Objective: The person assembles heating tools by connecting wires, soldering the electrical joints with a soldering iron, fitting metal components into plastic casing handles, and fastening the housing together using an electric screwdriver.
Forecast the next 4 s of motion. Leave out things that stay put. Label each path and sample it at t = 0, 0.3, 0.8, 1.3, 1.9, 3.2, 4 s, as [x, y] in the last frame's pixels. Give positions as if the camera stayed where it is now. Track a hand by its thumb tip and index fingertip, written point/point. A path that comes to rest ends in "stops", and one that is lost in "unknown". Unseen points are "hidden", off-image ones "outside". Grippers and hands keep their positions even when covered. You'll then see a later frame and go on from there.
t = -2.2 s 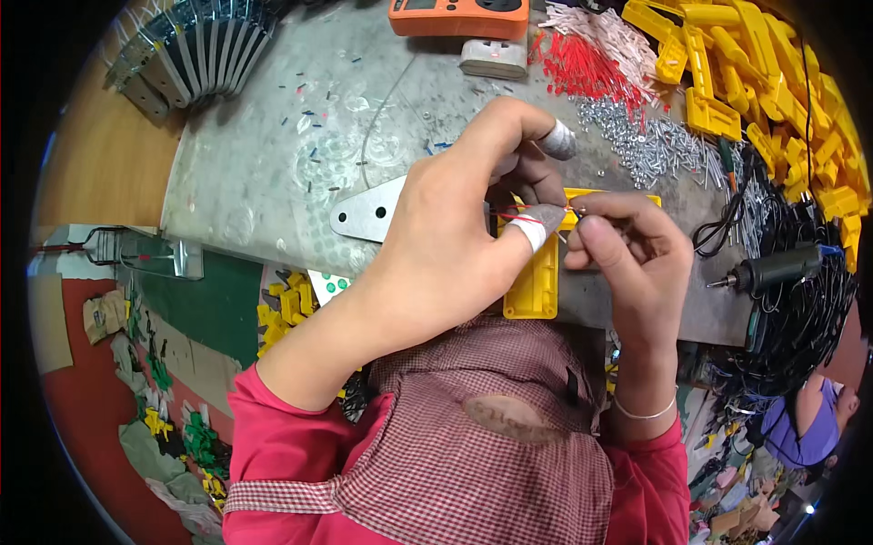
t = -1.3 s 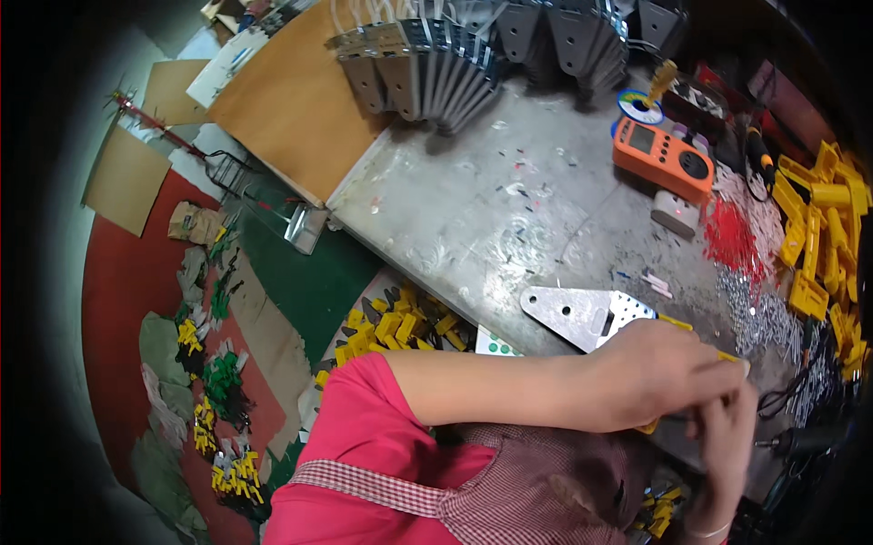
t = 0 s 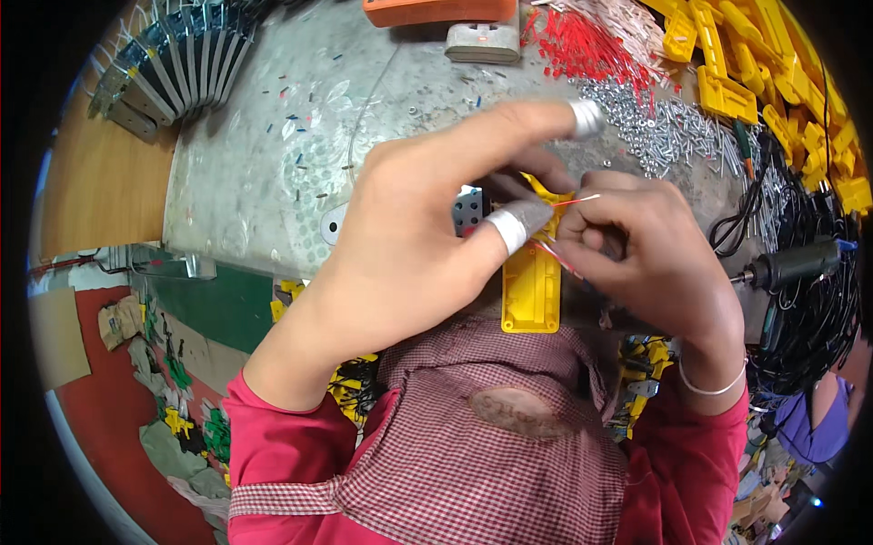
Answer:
black power cord: [727, 234] [733, 226] [733, 226] [719, 246] [732, 240] [717, 262] [717, 262]
left hand: [533, 209]/[565, 122] [511, 208]/[576, 135] [545, 206]/[588, 119] [557, 208]/[593, 125] [562, 224]/[594, 141] [555, 228]/[610, 152] [385, 156]/[440, 73]
right hand: [569, 243]/[580, 235] [591, 258]/[597, 250] [609, 224]/[614, 214] [587, 323]/[610, 273] [597, 243]/[600, 227] [599, 246]/[618, 233] [664, 229]/[651, 197]

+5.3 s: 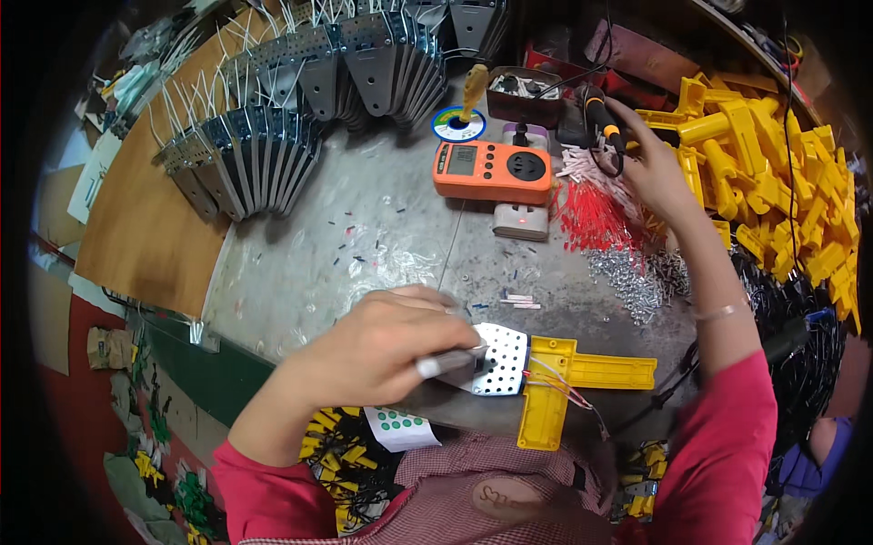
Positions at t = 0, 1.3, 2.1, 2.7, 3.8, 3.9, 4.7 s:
black and orange soldering iron: [603, 123] [720, 337] [721, 337] [714, 340] [661, 124] [647, 116] [628, 107]
thin solder wire: [452, 252] [506, 284] [516, 283] [515, 288] [404, 273] stops
left hand: [439, 357]/[470, 343] [546, 372]/[602, 358] [542, 366]/[608, 350] [546, 370]/[602, 358] [554, 412]/[561, 392] [558, 411]/[564, 392] [559, 409]/[570, 378]
right hand: [612, 148]/[609, 103] [763, 304]/[739, 300] [761, 305]/[741, 303] [752, 311]/[737, 307] [659, 125]/[661, 117] [642, 119]/[647, 109] [626, 124]/[628, 99]

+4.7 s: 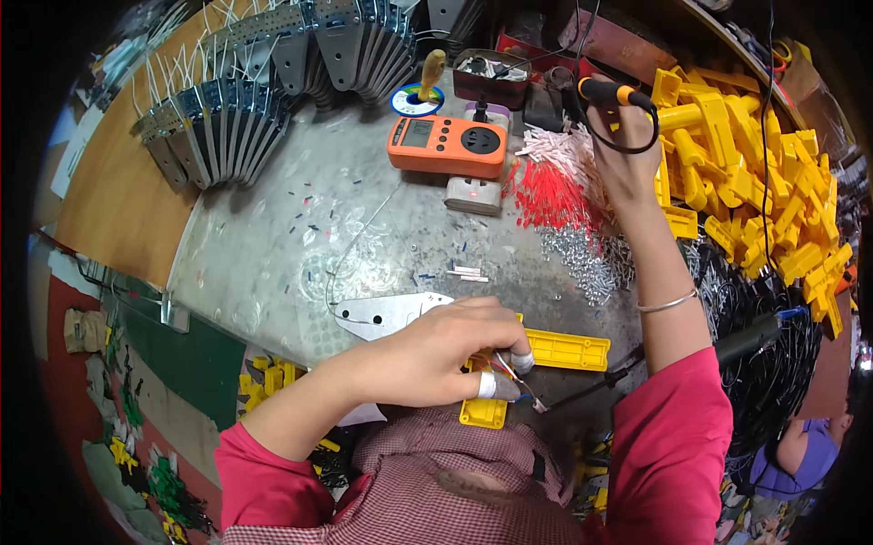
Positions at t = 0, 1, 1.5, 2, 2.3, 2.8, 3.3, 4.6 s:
black power cord: [632, 364] [632, 364] [636, 348] [622, 366] [647, 360] [643, 355] [640, 354] [646, 340]
black and orange soldering iron: [595, 90] [566, 87] hidden hidden hidden hidden hidden hidden
left hand: [504, 391]/[516, 359] [509, 395]/[520, 368] [514, 381]/[532, 358] [495, 349]/[528, 341] [514, 347]/[540, 332] [508, 338]/[540, 303] [499, 349]/[541, 303] [507, 342]/[538, 293]
right hand: [591, 106]/[596, 82] [590, 118]/[596, 79] [557, 411]/[560, 388] [550, 402]/[552, 394] [579, 356]/[589, 348] [563, 362]/[576, 360] [549, 356]/[558, 352] [548, 350]/[557, 350]

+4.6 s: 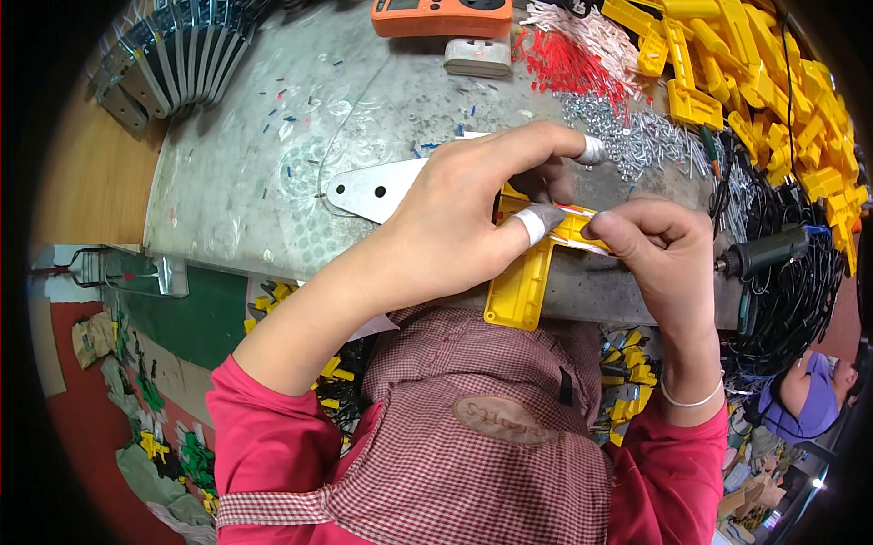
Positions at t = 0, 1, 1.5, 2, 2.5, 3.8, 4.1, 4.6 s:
heating tool with metal plate and yellow casing half: [501, 208] [516, 212] [516, 210] [517, 208] [503, 214] [567, 149] [492, 211] [489, 205]
black power cord: [718, 204] [719, 229] [704, 226] [704, 226] [704, 226] [704, 226] [704, 226] [683, 267]
green and orange screwdriver: [715, 161] [715, 161] [701, 154] [739, 175] [649, 210] [703, 178] [710, 174] [710, 174]
left hand: [543, 212]/[577, 148] [550, 209]/[583, 191] [523, 244]/[523, 223] [515, 223]/[519, 221] [518, 226]/[526, 207] [615, 212]/[582, 102] [540, 324]/[571, 262] [534, 295]/[577, 244]
right hand: [592, 223]/[599, 226] [582, 284]/[592, 275] [709, 159]/[714, 136] [772, 183]/[757, 173] [778, 129]/[718, 229] [772, 135]/[769, 126] [678, 243]/[676, 226] [668, 325]/[664, 302]

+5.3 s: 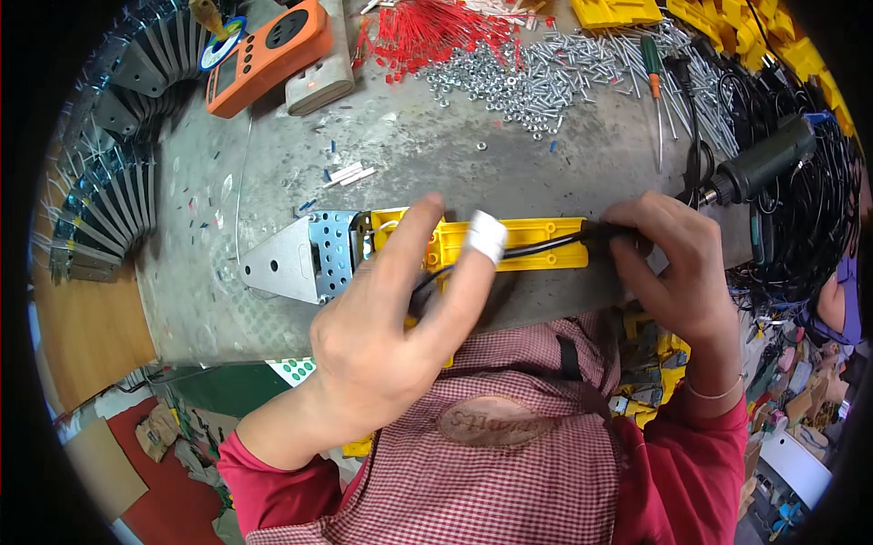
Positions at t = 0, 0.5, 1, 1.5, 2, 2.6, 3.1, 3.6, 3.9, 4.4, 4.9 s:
heating tool with metal plate and yellow casing half: [374, 248] [362, 258] [356, 262] [356, 270] [369, 254] [387, 256] [344, 270] [350, 259] [325, 266] [390, 263] [362, 245]
black power cord: [693, 184] [694, 201] [725, 165] [693, 215] stops
yellow plastic casing cover: hidden hidden hidden hidden [803, 107] [699, 213] [432, 273] [437, 279] [412, 271] [465, 252] [473, 239]
left hand: [431, 293]/[472, 233] [453, 311]/[474, 262] [446, 319]/[484, 252] [444, 326]/[482, 253] [460, 294]/[494, 234] [483, 297]/[497, 242] [411, 390]/[388, 322] [450, 366]/[444, 286] [433, 373]/[434, 294] [493, 365]/[486, 309] [465, 356]/[489, 276]
right hand: [624, 243]/[620, 220] [596, 265]/[604, 253] [630, 213]/[625, 182] unknown

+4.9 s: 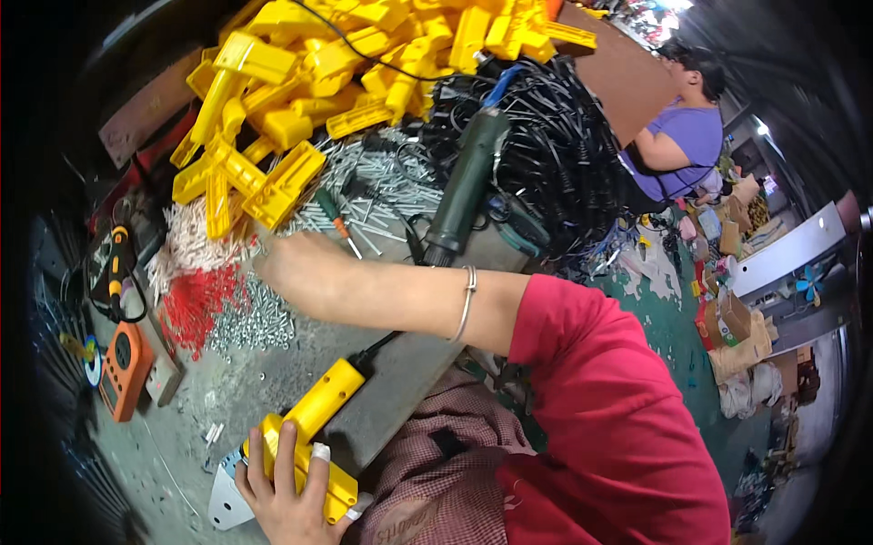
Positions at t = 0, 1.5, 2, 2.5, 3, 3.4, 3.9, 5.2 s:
heating tool with metal plate and yellow casing half: [245, 471] [246, 468] [242, 469] [278, 458] [254, 464] [254, 467] [260, 460] [257, 478]
yellow plastic casing cover: [292, 436] [290, 437] [288, 439] [313, 427] [287, 438] [283, 444] [300, 435] [285, 456]
left hand: [358, 499]/[321, 448] [360, 496]/[325, 452] [356, 499]/[319, 456] [370, 496]/[352, 459] [350, 480]/[283, 422] [345, 475]/[269, 417] [378, 504]/[329, 459] [343, 534]/[311, 501]
right hand: [288, 279]/[278, 275] [264, 391]/[263, 380] [254, 438]/[248, 421] [290, 380]/[287, 382] [339, 364]/[326, 368] [342, 360]/[330, 361] [378, 371]/[367, 367] [371, 503]/[363, 501]

